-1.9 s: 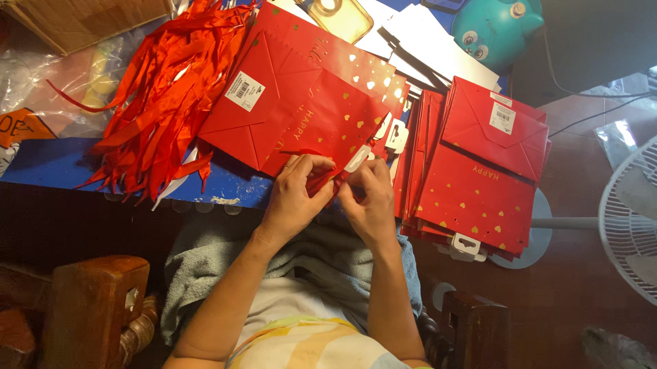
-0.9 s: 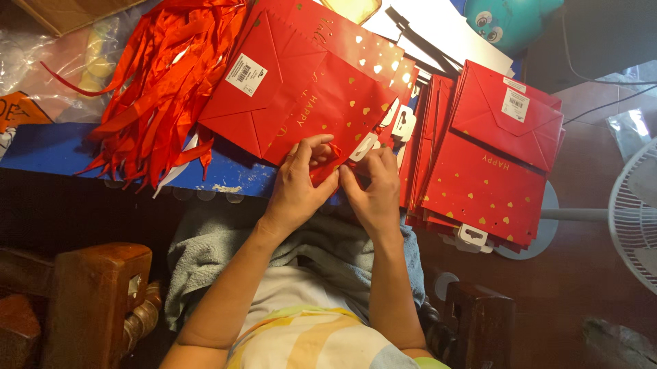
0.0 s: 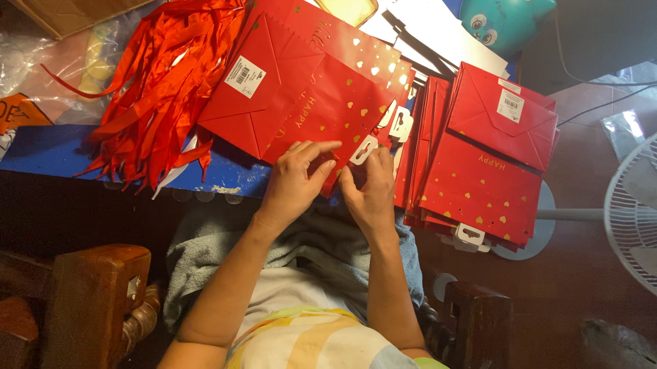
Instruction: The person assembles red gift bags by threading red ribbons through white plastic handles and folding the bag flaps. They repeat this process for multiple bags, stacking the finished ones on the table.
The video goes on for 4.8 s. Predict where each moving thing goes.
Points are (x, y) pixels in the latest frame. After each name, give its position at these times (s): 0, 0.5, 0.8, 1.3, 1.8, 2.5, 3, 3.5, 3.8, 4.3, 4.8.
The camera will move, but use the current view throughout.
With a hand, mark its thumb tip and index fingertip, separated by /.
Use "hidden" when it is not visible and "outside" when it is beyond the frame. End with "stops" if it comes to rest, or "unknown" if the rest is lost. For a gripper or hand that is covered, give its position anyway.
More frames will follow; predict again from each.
left hand: (333, 163)/(337, 144) (339, 159)/(340, 150) (340, 162)/(337, 154) (341, 156)/(339, 150) (330, 183)/(349, 181) (212, 108)/(193, 82) (306, 124)/(271, 77) (307, 126)/(284, 100) (308, 128)/(286, 103) (304, 130)/(284, 107) (301, 131)/(286, 106)
right hand: (344, 169)/(355, 159) (342, 167)/(347, 154) (341, 169)/(346, 153) (369, 173)/(370, 173) (394, 141)/(392, 136) (310, 23)/outside (337, 94)/(334, 89) (330, 101)/(330, 94) (324, 106)/(330, 101) (322, 109)/(327, 108) (320, 111)/(324, 112)

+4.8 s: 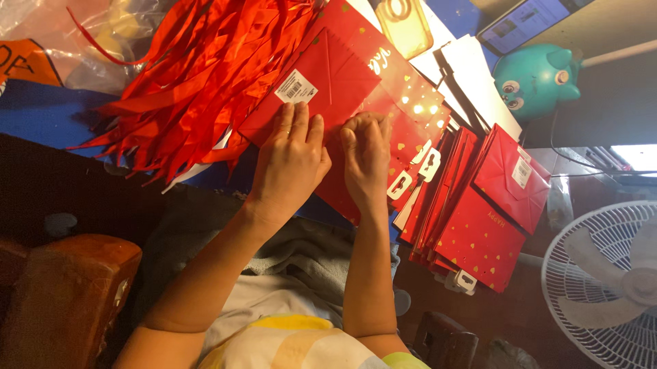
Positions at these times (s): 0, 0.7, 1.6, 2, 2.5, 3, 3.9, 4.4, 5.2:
red gift bag with gold hearts: (334, 125) (334, 129) (332, 142) (333, 143) (334, 143) (331, 144) (334, 139) (327, 140) (335, 161)
small scrap of tape: hidden (364, 124) (443, 63) (418, 31) (438, 39) hidden hidden hidden hidden
left hand: (322, 144)/(313, 114) (322, 147)/(314, 117) (321, 163)/(310, 132) (320, 163)/(311, 134) (321, 166)/(311, 136) (321, 166)/(311, 136) (361, 204)/(355, 156) (345, 198)/(353, 153) (347, 186)/(332, 183)
right hand: (346, 129)/(350, 131) (381, 127)/(376, 126) (465, 72)/(463, 77) (427, 20)/(429, 23) (442, 25)/(444, 30) (428, 49)/(427, 52) (405, 154)/(405, 155) (369, 180)/(371, 178) (379, 210)/(380, 208)

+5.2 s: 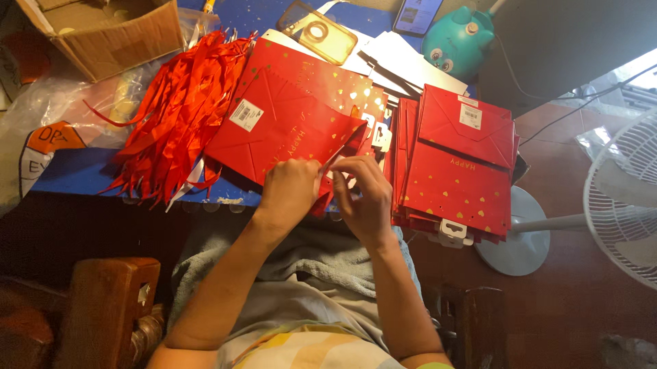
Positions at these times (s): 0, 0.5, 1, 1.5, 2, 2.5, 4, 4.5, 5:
red gift bag with gold hearts: (287, 141) (316, 111) (293, 96) (318, 124) (319, 124) (303, 117) (311, 103) (314, 140) (313, 147)
left hand: (323, 171)/(311, 174) (283, 123)/(283, 120) (180, 28)/(210, 10) (230, 66)/(245, 53) (228, 75)/(249, 54) (224, 63)/(238, 37) (353, 143)/(352, 105) (255, 97)/(217, 61) (275, 128)/(254, 100)
right hand: (335, 169)/(335, 167) (313, 147)/(315, 147) (290, 138)/(294, 138) (278, 73)/(253, 70) (288, 57)/(269, 48) (311, 134)/(305, 123) (398, 69)/(380, 62) (367, 103)/(397, 66) (354, 128)/(376, 94)

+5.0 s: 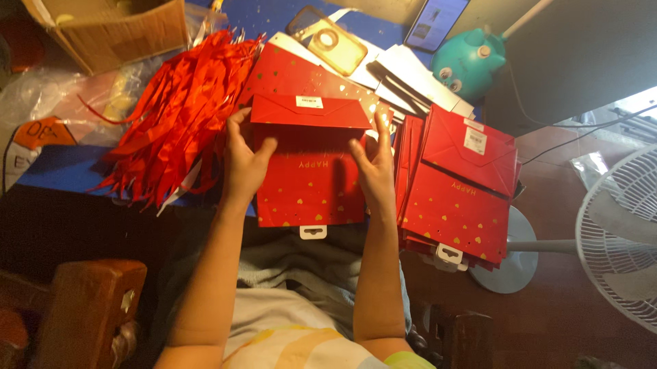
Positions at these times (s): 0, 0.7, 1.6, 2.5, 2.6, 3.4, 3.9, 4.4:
red gift bag with gold hearts: (310, 159) (308, 163) (365, 176) (453, 200) (453, 199) (462, 191) (467, 186) (470, 189)
left hand: (273, 137)/(254, 107) (278, 130)/(264, 105) (291, 153)/(277, 100) (438, 203)/(443, 163) (443, 201)/(455, 166) (456, 193)/(462, 160) (453, 190)/(464, 156) (450, 195)/(459, 162)
right hand: (352, 144)/(377, 111) (353, 138)/(375, 108) (414, 175)/(420, 152) (457, 191)/(493, 178) (452, 190)/(493, 178) (442, 183)/(480, 166) (442, 181)/(481, 163) (440, 185)/(476, 167)

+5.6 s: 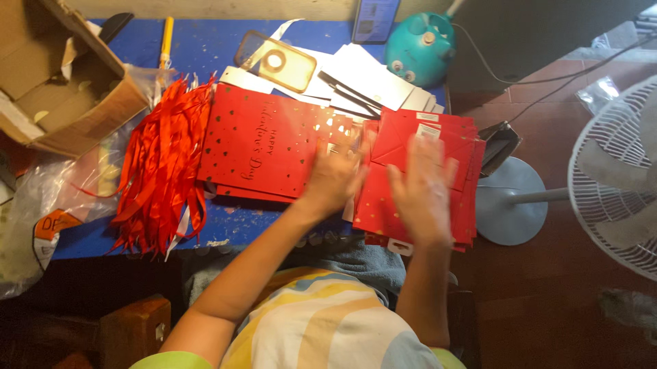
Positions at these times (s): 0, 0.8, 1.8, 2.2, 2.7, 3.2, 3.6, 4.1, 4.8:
left hand: (366, 169)/(370, 131) (289, 136)/(271, 103) (285, 137)/(270, 105) (285, 139)/(272, 108) (283, 155)/(272, 124) (278, 148)/(268, 123) (275, 149)/(265, 125) (274, 152)/(265, 128) (278, 156)/(268, 130)
right hand: (392, 169)/(417, 139) (283, 158)/(290, 137) (278, 143)/(289, 114) (280, 144)/(286, 117) (283, 150)/(286, 122) (287, 144)/(287, 119) (287, 141)/(288, 119) (285, 147)/(285, 124) (285, 151)/(286, 129)

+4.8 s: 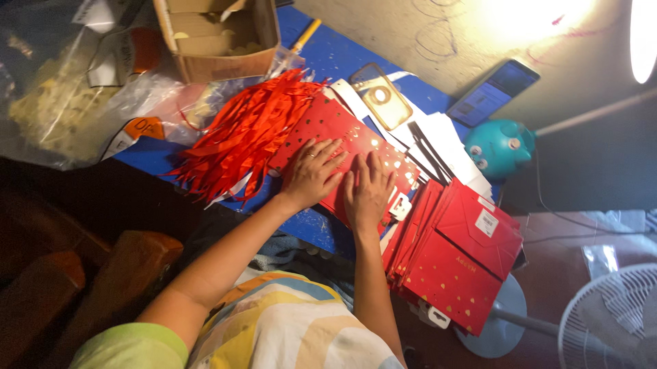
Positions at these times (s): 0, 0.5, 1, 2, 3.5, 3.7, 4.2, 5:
left hand: (345, 171)/(350, 146) (349, 173)/(354, 147) (348, 179)/(355, 154) (340, 184)/(340, 152) (379, 190)/(372, 188) (379, 194)/(372, 191) (392, 183)/(379, 181) (386, 188)/(373, 190)
right hand: (349, 169)/(360, 152) (350, 172)/(362, 152) (349, 178)/(362, 158) (343, 189)/(343, 182) (383, 183)/(392, 172) (381, 186)/(404, 172) (385, 181)/(389, 177) (384, 181)/(386, 180)

